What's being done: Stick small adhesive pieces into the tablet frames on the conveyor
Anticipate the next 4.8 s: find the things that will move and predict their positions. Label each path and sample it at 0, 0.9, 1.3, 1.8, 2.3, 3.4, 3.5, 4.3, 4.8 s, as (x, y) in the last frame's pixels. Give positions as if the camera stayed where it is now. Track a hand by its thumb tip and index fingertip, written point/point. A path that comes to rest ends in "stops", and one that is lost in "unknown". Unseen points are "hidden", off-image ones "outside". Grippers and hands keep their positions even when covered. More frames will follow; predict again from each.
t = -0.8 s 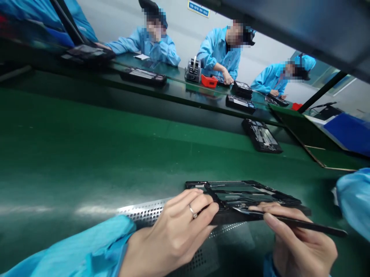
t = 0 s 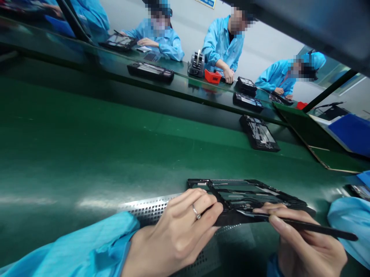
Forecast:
black tweezers: (296, 224) (295, 224) (301, 223) (337, 236) (259, 203) (219, 219) (219, 220) (227, 209) (261, 163)
open black tablet frame: (247, 199) (246, 198) (248, 197) (180, 133) (150, 104) (143, 111) stops
right hand: (272, 221)/(277, 218) (270, 220)/(274, 218) (274, 218)/(279, 214) (313, 229)/(316, 228) (256, 203)/(253, 202) (205, 220)/(205, 221) (204, 222)/(204, 223) (218, 209)/(219, 212) (254, 162)/(255, 162)

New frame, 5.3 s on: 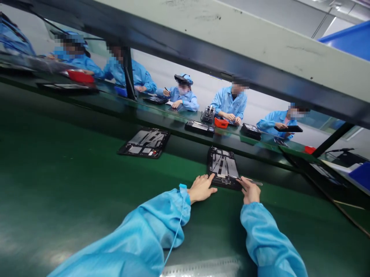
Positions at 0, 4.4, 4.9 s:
black tweezers: (247, 181) outside outside
open black tablet frame: (224, 168) (286, 271) (317, 271)
left hand: (216, 188)/(214, 179) outside/(270, 254) (232, 239)/(235, 227)
right hand: (244, 175)/(242, 175) (325, 241)/(322, 238) outside

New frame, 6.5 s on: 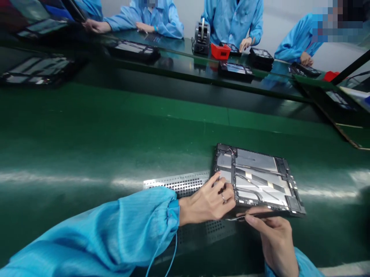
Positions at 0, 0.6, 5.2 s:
black tweezers: (253, 215) (319, 198) hidden
open black tablet frame: (257, 180) (270, 171) (103, 90)
left hand: (227, 197)/(231, 197) (239, 190)/(238, 176) unknown
right hand: (247, 219)/(246, 217) (284, 192)/(294, 189) unknown

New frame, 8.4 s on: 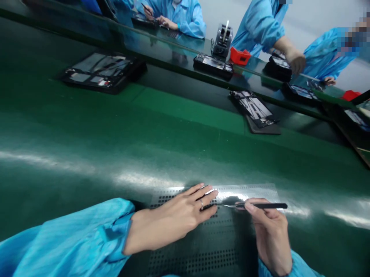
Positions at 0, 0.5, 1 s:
black tweezers: (256, 205) (313, 148) (298, 130)
open black tablet frame: (254, 109) (254, 109) (245, 106)
left hand: (189, 213)/(217, 212) (236, 144)/(238, 139) (249, 130)/(248, 121)
right hand: (248, 205)/(247, 206) (302, 143)/(302, 145) (296, 125)/(291, 125)

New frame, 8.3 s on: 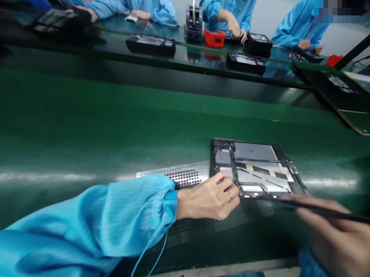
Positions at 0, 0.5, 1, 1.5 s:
black tweezers: (321, 210) (260, 212) (259, 208) (345, 192)
open black tablet frame: (256, 169) (254, 168) (254, 169) (268, 162)
left hand: (233, 194)/(230, 197) (233, 198)/(230, 199) (231, 197)/(230, 199) (226, 177)/(241, 173)
right hand: (302, 208)/(303, 201) (241, 212)/(239, 214) (244, 210)/(243, 211) (310, 187)/(315, 184)

